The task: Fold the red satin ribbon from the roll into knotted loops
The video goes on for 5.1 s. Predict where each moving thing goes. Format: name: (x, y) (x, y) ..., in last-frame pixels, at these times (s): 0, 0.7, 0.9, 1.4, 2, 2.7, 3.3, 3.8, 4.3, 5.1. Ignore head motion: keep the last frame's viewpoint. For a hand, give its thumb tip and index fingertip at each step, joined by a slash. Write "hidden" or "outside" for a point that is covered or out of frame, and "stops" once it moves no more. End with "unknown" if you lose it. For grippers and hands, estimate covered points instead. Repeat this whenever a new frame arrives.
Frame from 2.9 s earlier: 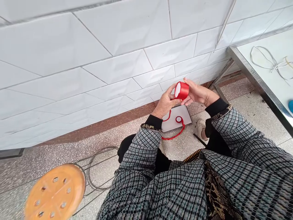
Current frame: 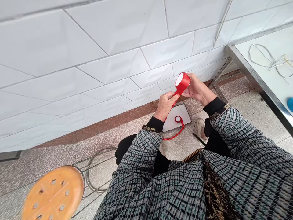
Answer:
red satin ribbon roll: (183, 81) (181, 91) (178, 89) (184, 81) (181, 90) (174, 87) (178, 86) (184, 80) (184, 81) (183, 84)
left hand: (181, 95)/(178, 99) (182, 101)/(178, 84) (180, 98)/(176, 83) (181, 94)/(177, 92) (183, 100)/(177, 82) (178, 94)/(177, 86) (180, 93)/(176, 84) (181, 94)/(178, 97) (180, 92)/(172, 101) (181, 94)/(177, 96)
right hand: (182, 70)/(179, 80) (176, 79)/(176, 91) (177, 76)/(175, 89) (180, 73)/(181, 80) (179, 80)/(176, 90) (177, 79)/(173, 83) (175, 79)/(176, 81) (185, 68)/(182, 77) (186, 68)/(179, 78) (184, 71)/(182, 81)

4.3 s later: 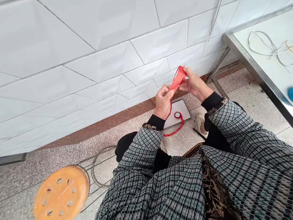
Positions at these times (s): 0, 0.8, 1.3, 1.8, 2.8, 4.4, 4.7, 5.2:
red satin ribbon roll: (180, 75) (179, 78) (178, 79) (176, 86) (171, 85) hidden hidden hidden
left hand: (176, 87)/(168, 96) (178, 90)/(174, 92) (175, 89)/(168, 100) (175, 95)/(168, 96) (174, 93)/(172, 87) (162, 107)/(160, 108) unknown
right hand: (181, 61)/(176, 72) (180, 65)/(178, 76) (178, 66)/(175, 79) (172, 73)/(172, 85) (167, 85)/(168, 80) unknown

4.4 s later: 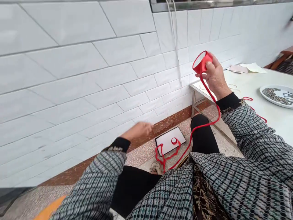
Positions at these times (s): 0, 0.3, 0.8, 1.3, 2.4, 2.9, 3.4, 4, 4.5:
red satin ribbon roll: (202, 63) (177, 61) (176, 61) (170, 60) (170, 56) (218, 8) (167, 65) (158, 102) (163, 103)
left hand: (155, 118)/(154, 120) (169, 85)/(168, 78) (179, 79)/(172, 77) (169, 77)/(167, 81) (156, 112)/(157, 118) (155, 153)/(152, 157) (156, 117)/(157, 119) (156, 110)/(154, 110) (160, 111)/(160, 112)
right hand: (203, 62)/(199, 54) (173, 67)/(171, 48) (168, 65)/(168, 48) (164, 67)/(165, 45) (163, 63)/(166, 46) unknown

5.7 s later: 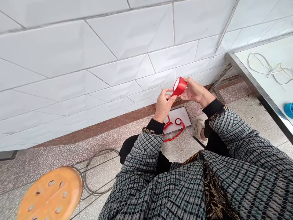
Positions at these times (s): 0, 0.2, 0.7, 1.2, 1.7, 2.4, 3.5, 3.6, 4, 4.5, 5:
red satin ribbon roll: (180, 86) (180, 93) (176, 89) (185, 82) (182, 93) (178, 90) (182, 96) (181, 95) (177, 91) (177, 90) (186, 83)
left hand: (178, 96)/(174, 92) (180, 103)/(175, 87) (181, 96)/(176, 85) (183, 95)/(179, 97) (182, 102)/(176, 84) (182, 97)/(178, 86) (184, 106)/(179, 86) (184, 105)/(178, 86) (183, 98)/(178, 88) (182, 95)/(178, 88) (183, 97)/(181, 101)
right hand: (178, 77)/(178, 84) (177, 84)/(176, 90) (178, 85)/(174, 86) (184, 73)/(181, 81) (180, 79)/(178, 92) (177, 90)/(174, 84) (178, 84)/(177, 97) (179, 82)/(176, 95) (178, 85)/(175, 84) (174, 88)/(174, 84) (188, 71)/(182, 82)

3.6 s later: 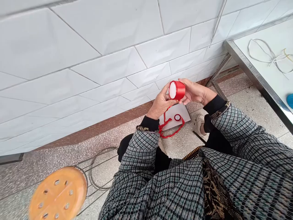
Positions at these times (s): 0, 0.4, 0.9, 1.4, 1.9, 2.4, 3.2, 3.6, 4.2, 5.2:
red satin ribbon roll: (177, 90) (172, 86) (171, 85) (181, 77) (178, 88) (177, 92) (180, 79) (180, 84) (178, 91) (181, 83)
left hand: (180, 101)/(174, 81) (178, 94)/(174, 82) (178, 90)/(174, 83) (178, 92)/(177, 96) (179, 99)/(173, 82) (181, 101)/(174, 83) (179, 92)/(175, 92) (178, 95)/(175, 88) (180, 101)/(175, 83) (178, 93)/(175, 91)
right hand: (173, 76)/(171, 91) (172, 80)/(169, 79) (168, 84)/(168, 79) (182, 63)/(177, 76) (175, 71)/(174, 86) (173, 75)/(173, 91) (181, 67)/(176, 76) (179, 68)/(175, 85) (174, 76)/(174, 91) (180, 67)/(176, 82)

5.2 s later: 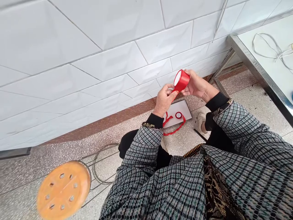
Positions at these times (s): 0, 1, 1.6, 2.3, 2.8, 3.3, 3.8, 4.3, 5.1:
red satin ribbon roll: (182, 80) (175, 83) (182, 74) (179, 84) (178, 87) (175, 83) (182, 78) (181, 80) (176, 85)
left hand: (179, 90)/(176, 88) (179, 90)/(173, 80) (180, 89)/(178, 91) (177, 93)/(172, 75) (180, 97)/(175, 78) (180, 89)/(178, 81) (182, 91)/(180, 95) (183, 92)/(179, 97) (180, 93)/(176, 81)
right hand: (181, 63)/(177, 79) (173, 82)/(173, 78) (185, 62)/(179, 70) (177, 70)/(175, 83) (176, 74)/(172, 88) (173, 85)/(173, 76) (179, 71)/(180, 75) (180, 71)/(178, 78) (175, 77)/(175, 82)

